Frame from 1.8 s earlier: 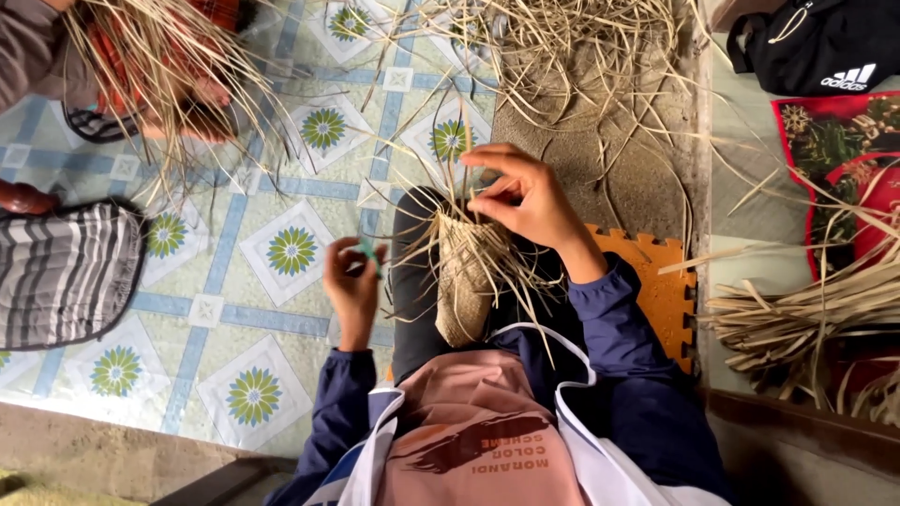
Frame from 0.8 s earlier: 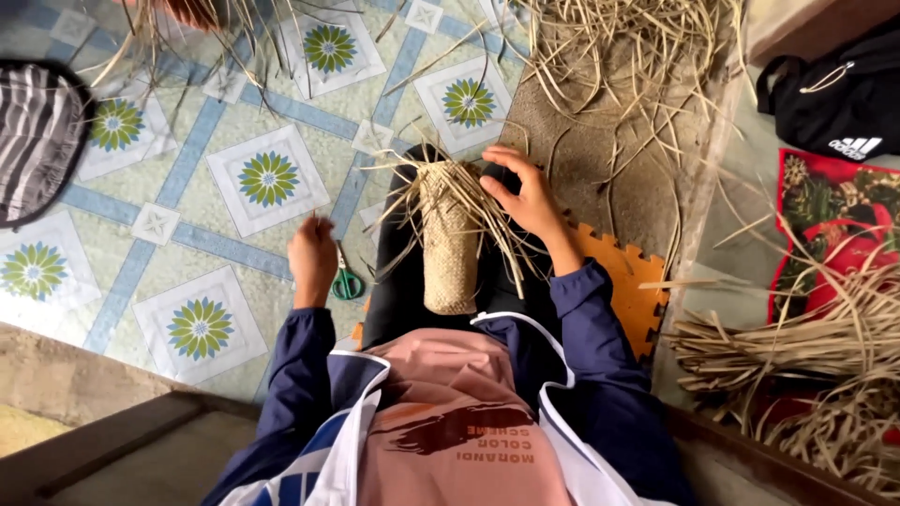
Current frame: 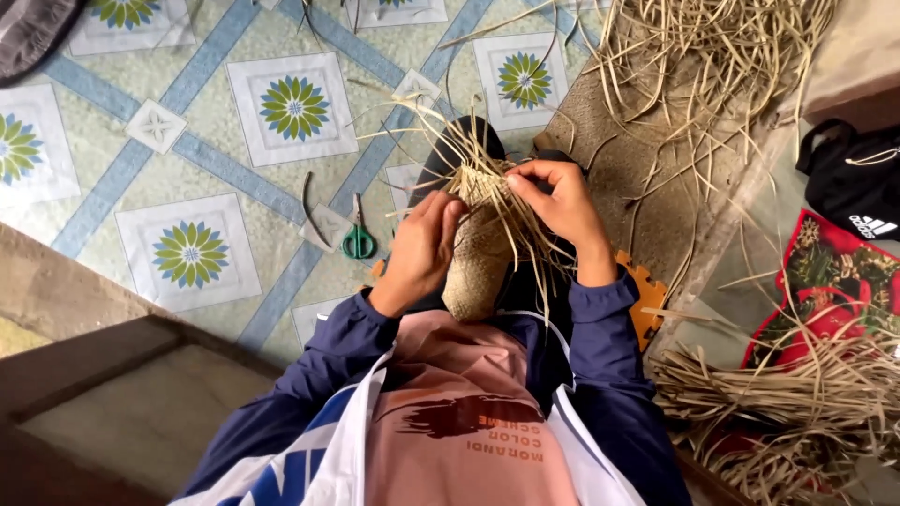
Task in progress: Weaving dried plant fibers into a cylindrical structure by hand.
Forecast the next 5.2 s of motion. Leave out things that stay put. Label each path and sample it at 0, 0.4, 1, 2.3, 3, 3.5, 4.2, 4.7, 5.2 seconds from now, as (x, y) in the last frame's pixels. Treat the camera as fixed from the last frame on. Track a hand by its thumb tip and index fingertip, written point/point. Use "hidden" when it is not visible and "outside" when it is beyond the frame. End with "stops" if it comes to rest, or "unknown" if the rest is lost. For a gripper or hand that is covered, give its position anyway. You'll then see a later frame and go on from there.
left hand: (457, 204)/(466, 212) (479, 220)/(487, 210) (478, 219)/(491, 215) (476, 217)/(485, 218) (482, 224)/(489, 216) (475, 224)/(492, 212) (475, 219)/(488, 210) stops
right hand: (509, 181)/(504, 179) (512, 198)/(507, 206) (509, 203)/(503, 206) (512, 203)/(497, 199) (509, 205)/(499, 201) (511, 203)/(500, 199) (505, 210)/(497, 197) stops

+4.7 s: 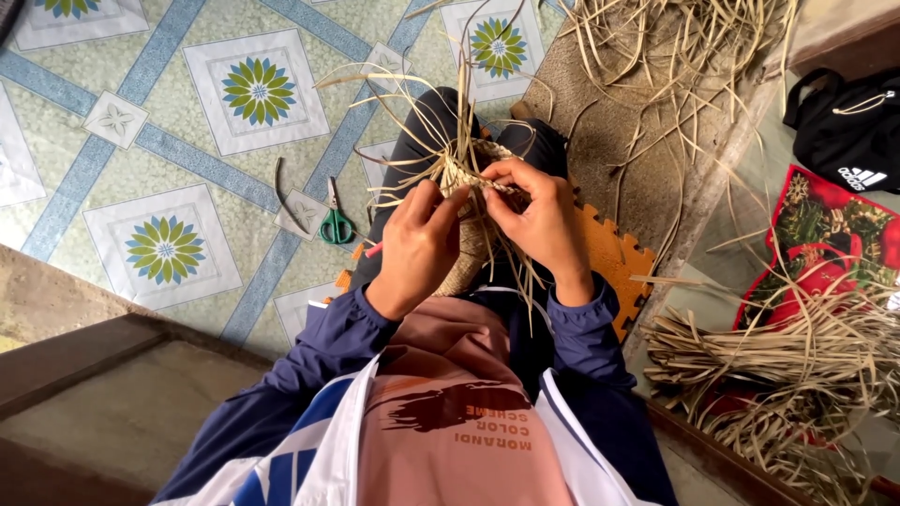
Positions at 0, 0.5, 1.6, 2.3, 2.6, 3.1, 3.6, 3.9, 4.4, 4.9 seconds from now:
woven straw cylinder basket: (468, 228) (467, 225) (472, 227) (463, 232) (464, 232) (467, 234) (473, 207) (469, 220) (476, 233) (470, 248)
left hand: (456, 201)/(469, 191) (457, 200)/(473, 192) (459, 199)/(471, 192) (464, 197)/(470, 195) (467, 197)/(471, 194) (487, 212)/(494, 156) (489, 181)/(501, 166) (472, 162)/(474, 153) (503, 187)/(507, 180) (498, 202)/(502, 193)
right hand: (488, 194)/(481, 180) (491, 193)/(486, 180) (488, 191)/(482, 178) (492, 194)/(486, 184) (491, 194)/(486, 184) (491, 165)/(482, 159) (505, 148)/(505, 114) (500, 147)/(499, 117) (517, 147)/(493, 155) (501, 206)/(505, 212)

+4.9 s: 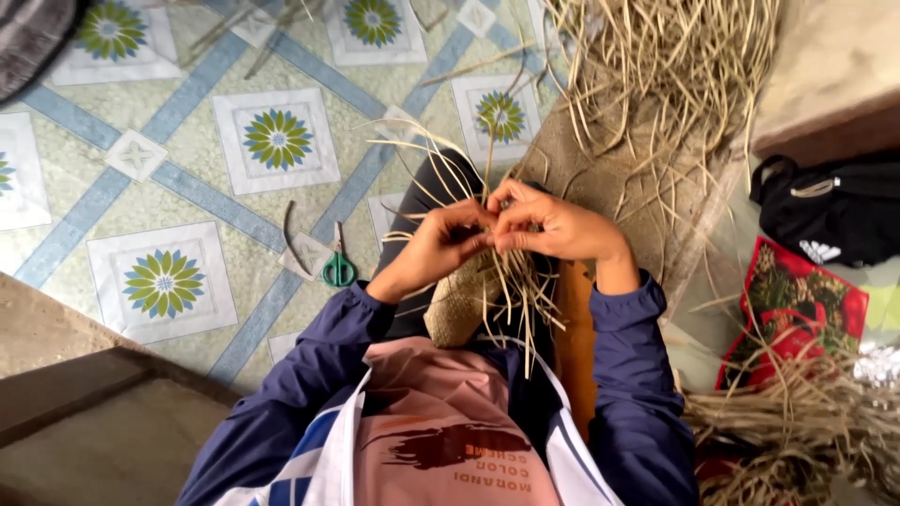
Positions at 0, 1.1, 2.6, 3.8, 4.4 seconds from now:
woven straw cylinder basket: (468, 284) (454, 266) (458, 267) (455, 268) (461, 263)
left hand: (496, 243)/(499, 235) (458, 222)/(456, 215) (465, 220)/(462, 217) (458, 225)/(454, 226) (447, 281)/(441, 278)
right hand: (499, 247)/(501, 252) (454, 242)/(472, 218) (465, 239)/(480, 236) (464, 247)/(469, 229) (460, 279)/(467, 273)

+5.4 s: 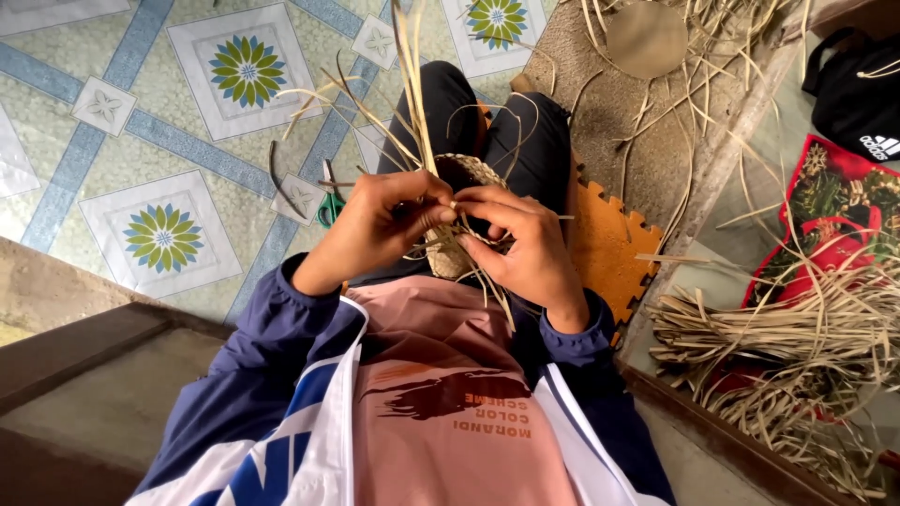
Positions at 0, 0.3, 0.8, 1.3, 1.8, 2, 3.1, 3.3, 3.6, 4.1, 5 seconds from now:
woven straw cylinder basket: (458, 221) (460, 220) (458, 221) (454, 223) (453, 221) (453, 220) (452, 256) (459, 258) (469, 236) (472, 229) (467, 224)
left hand: (451, 216)/(450, 211) (456, 213)/(456, 211) (459, 218)/(462, 212) (453, 217)/(459, 222) (448, 204)/(449, 213) (451, 206)/(448, 213) (452, 213)/(462, 198) (462, 227)/(474, 207) (471, 218)/(478, 205) (472, 213)/(476, 210) (474, 211)/(477, 199)
right hand: (460, 238)/(451, 211) (459, 237)/(449, 204) (458, 238)/(454, 205) (454, 240)/(461, 176) (448, 232)/(468, 200) (448, 232)/(466, 199) (471, 220)/(473, 180) (479, 216)/(479, 193) (510, 201)/(513, 200) (500, 200)/(509, 204) (496, 190)/(504, 196)

